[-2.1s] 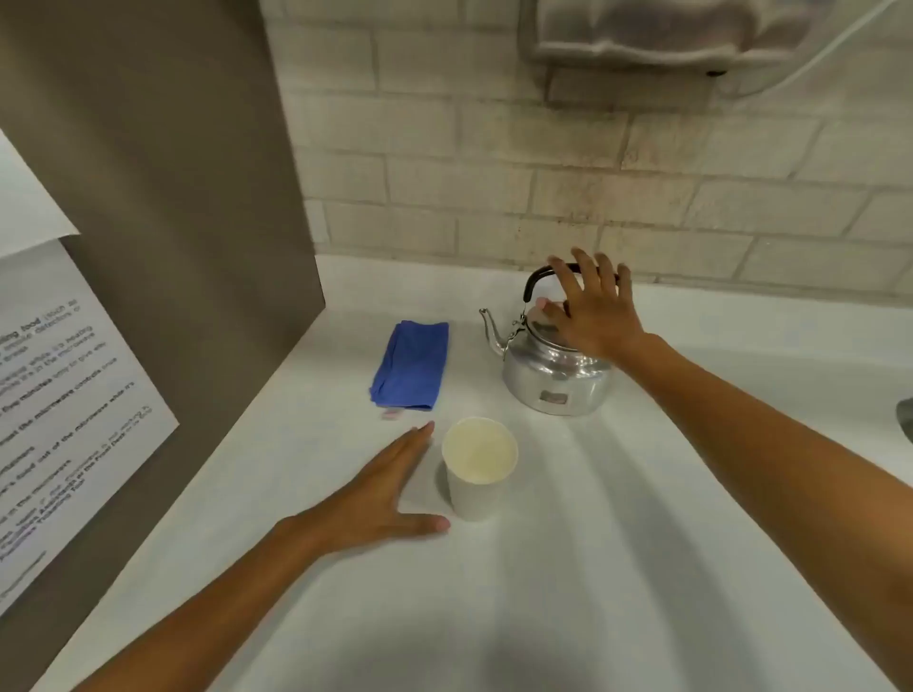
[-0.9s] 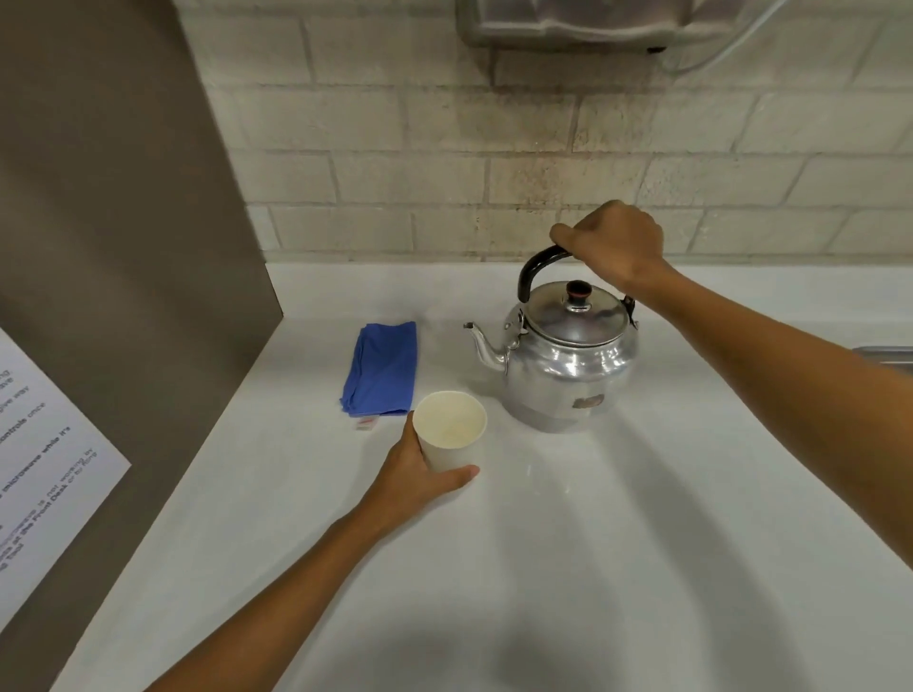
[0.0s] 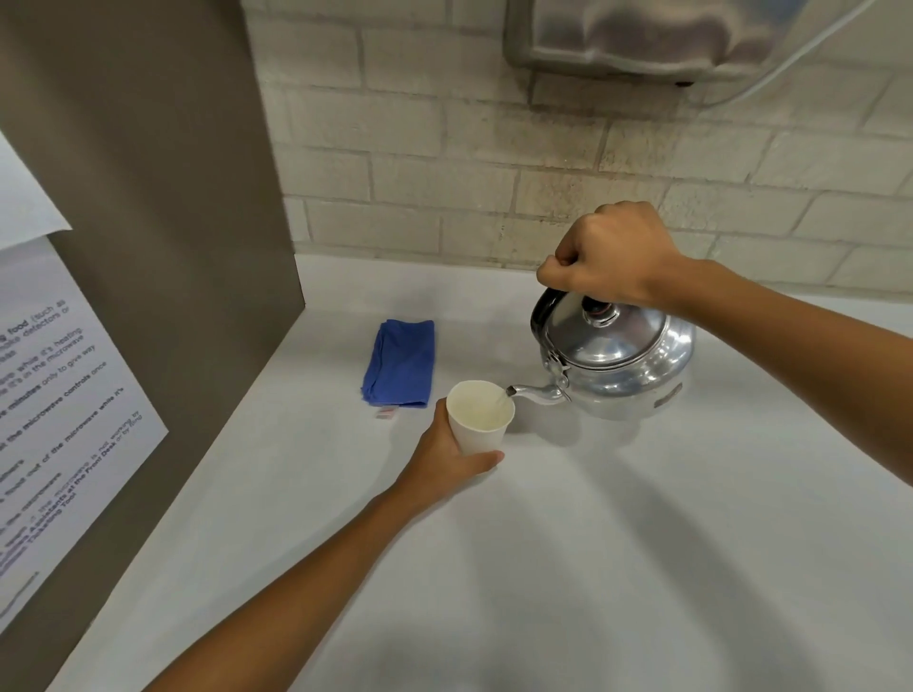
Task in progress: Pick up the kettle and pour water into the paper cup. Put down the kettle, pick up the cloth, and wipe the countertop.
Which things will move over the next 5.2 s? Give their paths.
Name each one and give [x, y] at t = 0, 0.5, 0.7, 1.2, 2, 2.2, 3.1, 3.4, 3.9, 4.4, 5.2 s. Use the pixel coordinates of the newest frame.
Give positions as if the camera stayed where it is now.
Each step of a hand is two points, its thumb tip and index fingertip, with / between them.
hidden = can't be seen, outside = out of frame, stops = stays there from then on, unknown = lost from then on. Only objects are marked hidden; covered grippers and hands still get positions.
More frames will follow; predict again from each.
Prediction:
silver kettle with black handle: [616, 351] [608, 342] [612, 336] [620, 333] [629, 327] [630, 328] [642, 322] [638, 326] [612, 357] [555, 342] [534, 344]
right hand: [554, 259]/[603, 272] [534, 250]/[583, 260] [535, 247]/[582, 254] [536, 244]/[584, 252] [532, 241]/[583, 245] [528, 242]/[582, 245] [536, 234]/[585, 236] [534, 236]/[585, 240] [563, 241]/[607, 264] [563, 234]/[585, 256] [537, 247]/[555, 269]

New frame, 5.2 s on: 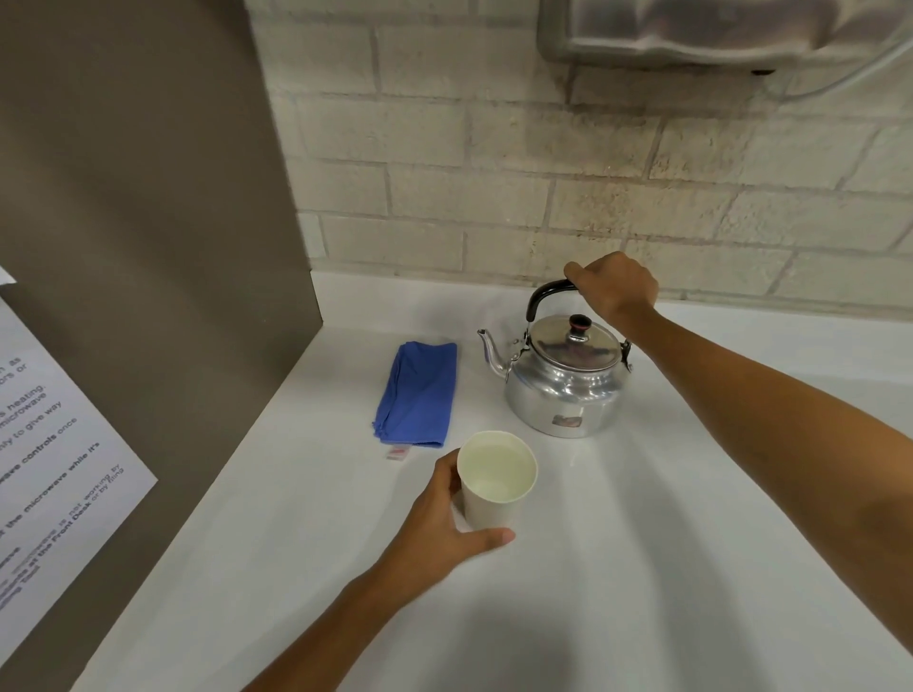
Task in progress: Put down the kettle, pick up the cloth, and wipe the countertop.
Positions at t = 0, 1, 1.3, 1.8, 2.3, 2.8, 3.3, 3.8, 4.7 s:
folded blue cloth: [418, 394] [418, 394] [429, 432] [414, 449] [378, 490] [393, 608] [421, 659] [505, 680] [605, 523]
left hand: [515, 536]/[482, 459] [446, 379]/[421, 351] [460, 424]/[459, 388] [438, 443]/[452, 406] [408, 477]/[409, 434] [437, 601]/[425, 542] [472, 662]/[454, 583] [427, 552]/[422, 497] [416, 529]/[401, 476]
right hand: [574, 268]/[594, 297] [528, 487]/[547, 441] [527, 488]/[548, 441] [526, 485]/[549, 438] [535, 484]/[552, 440] [538, 487]/[556, 441] [542, 491]/[560, 442] [476, 625]/[510, 560] [582, 517]/[562, 468]

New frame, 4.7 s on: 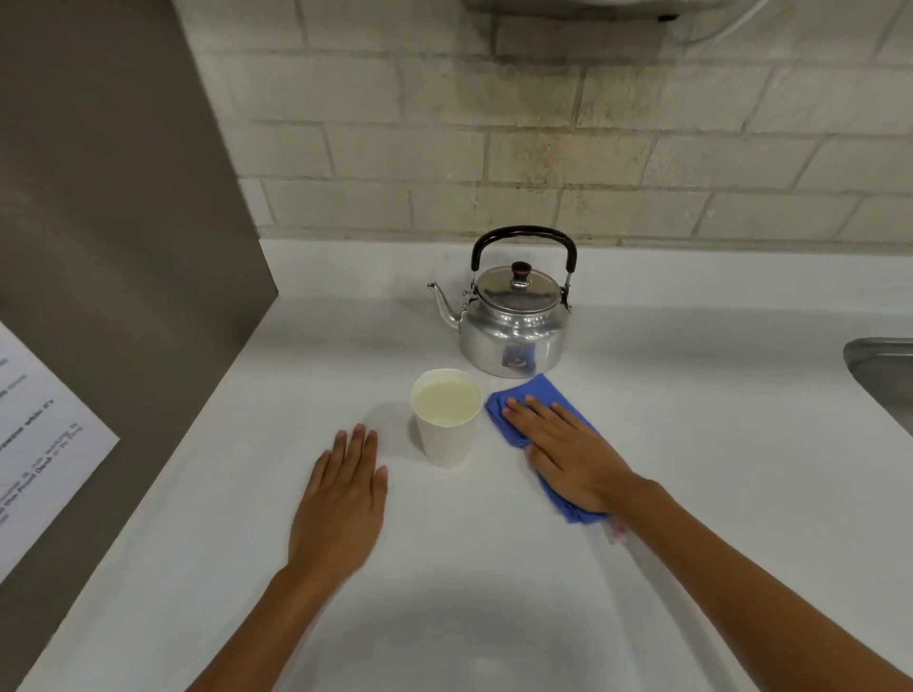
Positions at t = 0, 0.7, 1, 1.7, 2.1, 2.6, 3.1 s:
folded blue cloth: [552, 447] [530, 529] [613, 563] [334, 505] [334, 505] [329, 429] [349, 385]
left hand: [379, 466]/[361, 421] [378, 465]/[362, 421] [378, 465]/[365, 422] [295, 456]/[284, 419] [365, 468]/[342, 425] [354, 404]/[340, 370] [365, 365]/[361, 337]
right hand: [530, 441]/[510, 401] [483, 527]/[477, 472] [562, 533]/[576, 499] [272, 525]/[307, 436] [480, 515]/[494, 461] [511, 452]/[532, 411] [510, 451]/[532, 407]

